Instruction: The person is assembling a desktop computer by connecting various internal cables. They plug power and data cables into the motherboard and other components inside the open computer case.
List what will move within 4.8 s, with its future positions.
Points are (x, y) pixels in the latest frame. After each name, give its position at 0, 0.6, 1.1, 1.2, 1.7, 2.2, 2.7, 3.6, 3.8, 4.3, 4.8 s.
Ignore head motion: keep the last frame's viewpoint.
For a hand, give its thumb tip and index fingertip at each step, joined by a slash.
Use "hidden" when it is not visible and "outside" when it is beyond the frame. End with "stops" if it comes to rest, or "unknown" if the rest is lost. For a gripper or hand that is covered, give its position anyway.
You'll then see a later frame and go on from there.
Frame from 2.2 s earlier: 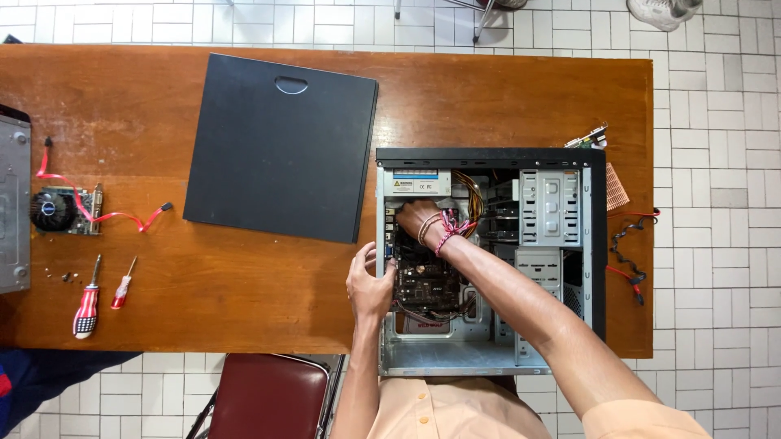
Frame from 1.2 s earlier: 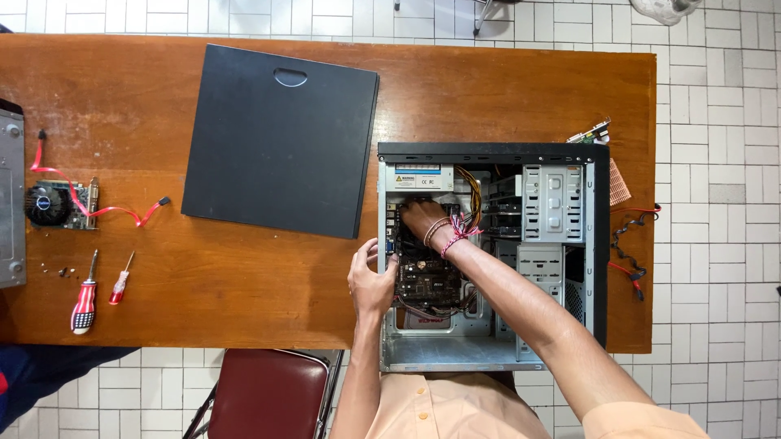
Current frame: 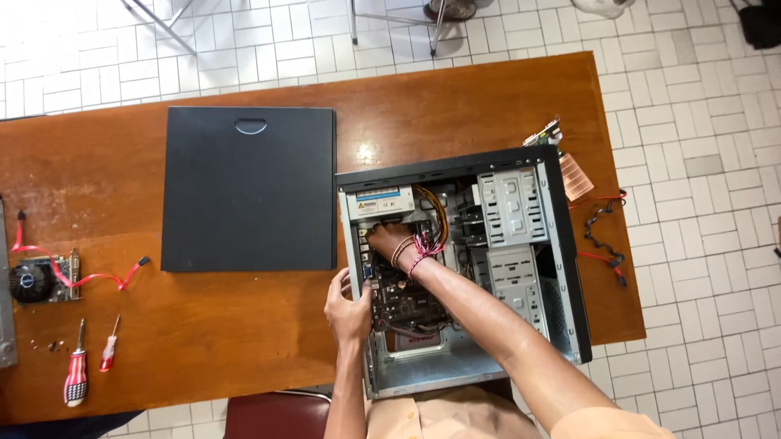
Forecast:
thin yellow and black power cable: hidden hidden hidden hidden (399, 237) (401, 228) (389, 222) stops
left hand: (370, 283)/(351, 268) (370, 283)/(350, 270) (366, 282)/(353, 269) (365, 283)/(351, 269) (380, 282)/(377, 271) (382, 227)/(385, 223) (374, 233)/(369, 226) (375, 230)/(369, 225) (377, 230)/(376, 224) (382, 231)/(380, 226) (380, 243)/(378, 235)
right hand: (379, 240)/(378, 243) (381, 240)/(378, 244) (377, 249)/(376, 243) (379, 252)/(378, 245) (409, 251)/(410, 246) (417, 236)/(413, 229) (400, 230)/(399, 229) (401, 234)/(396, 234) (401, 233)/(398, 232) (405, 237)/(403, 233) (405, 239)/(401, 236)

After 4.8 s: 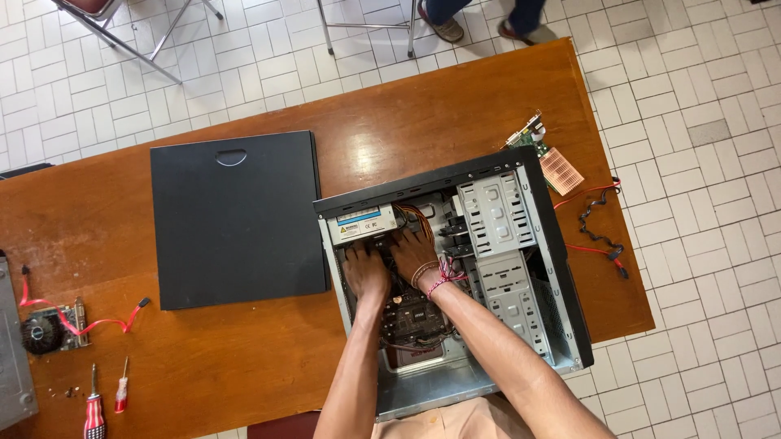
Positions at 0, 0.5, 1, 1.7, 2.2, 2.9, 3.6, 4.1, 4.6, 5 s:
left hand: (372, 259)/(370, 250) (374, 254)/(373, 245) (376, 255)/(375, 248) (367, 260)/(366, 249) (370, 257)/(369, 243) (371, 258)/(372, 246) (375, 260)/(376, 246) (369, 276)/(368, 251) (353, 297)/(354, 280) (348, 295)/(339, 271)
right hand: (398, 252)/(394, 249) (396, 250)/(395, 251) (395, 249)/(389, 247) (394, 250)/(394, 251) (397, 248)/(393, 241) (395, 246)/(397, 247) (402, 237)/(400, 228) (394, 250)/(393, 247) (433, 288)/(425, 282) (437, 305)/(447, 275)

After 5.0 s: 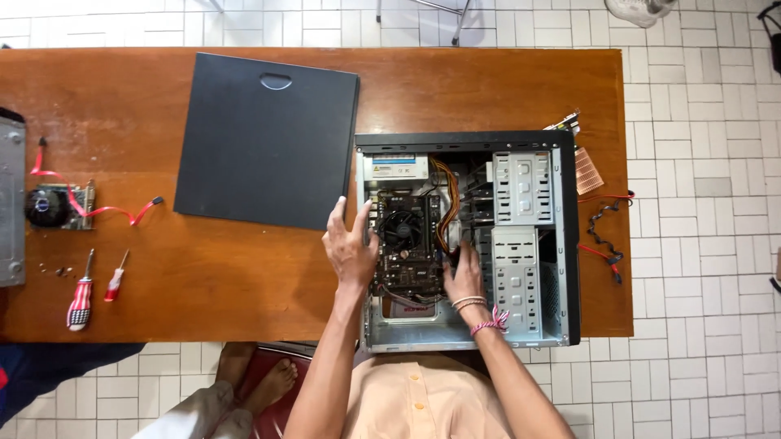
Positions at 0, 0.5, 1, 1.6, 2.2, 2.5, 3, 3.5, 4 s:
multicolored power cable bundle with wide black connector: (450, 212) (448, 215) (452, 217) (456, 228) (453, 229) (455, 226) (446, 220) stops
left hand: (368, 231)/(368, 203) (365, 230)/(368, 204) (363, 231)/(367, 205) (363, 231)/(367, 205) (401, 251)/(412, 236) (405, 263)/(418, 249) (397, 250)/(396, 247) (398, 244)/(408, 247) (407, 249)/(422, 241)
right hand: (444, 265)/(460, 239) (438, 260)/(446, 247) (437, 257)/(443, 254) (435, 257)/(442, 254) (424, 248)/(436, 242) (422, 248)/(436, 244) (427, 248)/(437, 246) (414, 239)/(409, 230) (427, 250)/(422, 247)

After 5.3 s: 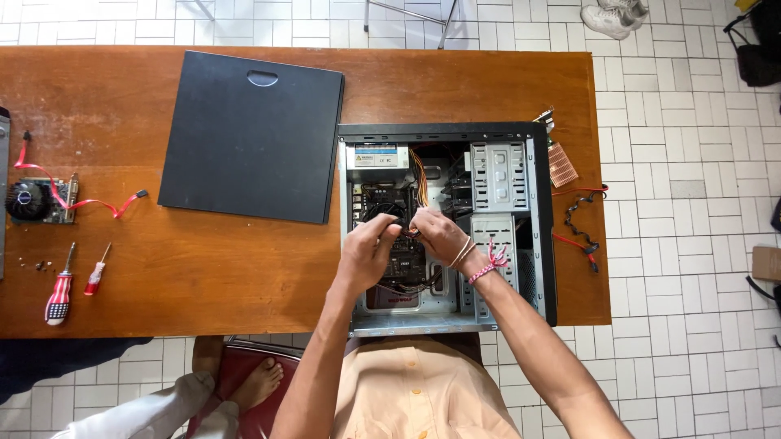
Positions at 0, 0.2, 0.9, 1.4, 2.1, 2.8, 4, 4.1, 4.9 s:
multicolored power cable bundle with wide black connector: (422, 202) (427, 202) (418, 205) (417, 211) (419, 212) (418, 220) (431, 229) stops
left hand: (398, 227)/(399, 224) (411, 231)/(409, 232) (410, 220)/(403, 200) (417, 235)/(411, 217) (414, 247)/(394, 215) (399, 258)/(384, 239) (405, 252)/(400, 235) (406, 249)/(403, 233) (414, 242)/(397, 220)
right hand: (409, 235)/(412, 229) (412, 231)/(415, 227) (404, 235)/(409, 232) (407, 249)/(404, 240) (429, 217)/(426, 199) (424, 181)/(420, 206) (428, 185)/(428, 185) (431, 188)/(430, 191) (430, 188)/(423, 172)

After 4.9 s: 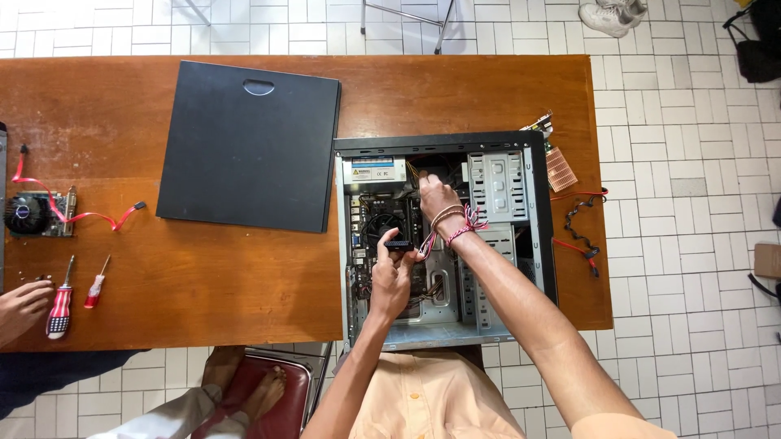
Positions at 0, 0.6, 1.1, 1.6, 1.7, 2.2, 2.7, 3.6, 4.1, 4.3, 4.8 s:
left hand: (413, 253)/(396, 231) (414, 255)/(396, 231) (411, 256)/(394, 232) (412, 255)/(394, 232) (411, 255)/(394, 232) (413, 253)/(395, 230) (414, 252)/(389, 228) (415, 249)/(390, 228) (414, 243)/(390, 223) (415, 241)/(390, 221) (407, 238)/(405, 232)

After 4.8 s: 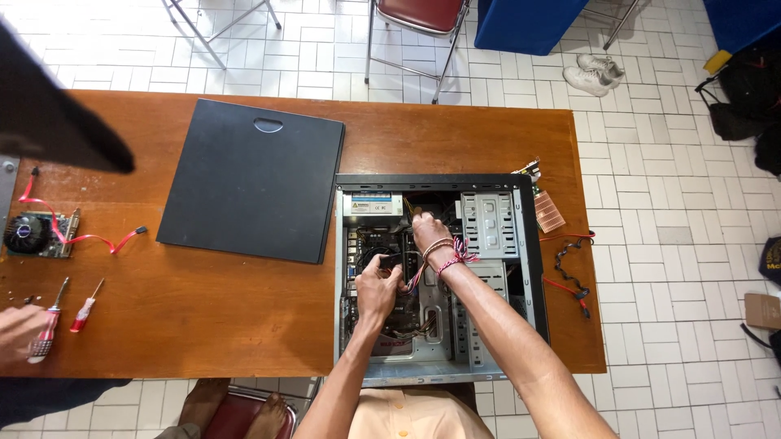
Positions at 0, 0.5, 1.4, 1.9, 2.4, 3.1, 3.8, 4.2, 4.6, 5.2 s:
multicolored power cable bundle with wide black connector: (420, 267) (419, 268) (418, 270) (417, 272) (428, 249) (419, 247) (427, 244) (434, 246) (434, 245) (438, 239)
left hand: (401, 270)/(399, 264) (397, 267)/(395, 263) (397, 271)/(396, 267) (395, 271)/(392, 276) (407, 275)/(406, 285) (406, 280)/(389, 299) (359, 285)/(335, 252) (357, 284)/(336, 253) (357, 281)/(336, 252) (424, 289)/(416, 259)
right hand: (422, 227)/(418, 225) (422, 226)/(420, 226) (421, 228)/(418, 227) (422, 239)/(421, 215) (408, 282)/(400, 277) (410, 285)/(406, 288) (435, 273)/(427, 273) (443, 267)/(449, 292) (441, 263)/(453, 288) (424, 271)/(430, 280)

